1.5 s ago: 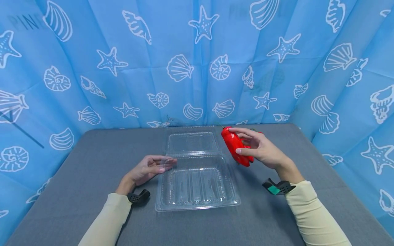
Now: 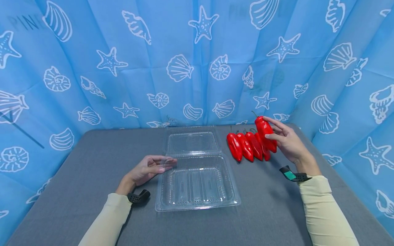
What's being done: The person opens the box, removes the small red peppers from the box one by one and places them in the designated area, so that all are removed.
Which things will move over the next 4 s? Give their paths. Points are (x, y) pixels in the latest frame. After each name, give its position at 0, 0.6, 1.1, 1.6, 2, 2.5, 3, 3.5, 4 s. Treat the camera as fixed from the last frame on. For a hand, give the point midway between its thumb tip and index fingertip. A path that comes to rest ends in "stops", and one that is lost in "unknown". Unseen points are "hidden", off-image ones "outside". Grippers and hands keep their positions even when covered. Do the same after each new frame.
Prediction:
red pepper: (266, 134) (274, 139) (274, 143) stops
right hand: (267, 126) (276, 130) (276, 136) (276, 137) (276, 138) (276, 138) (276, 136) (277, 135) (277, 132)

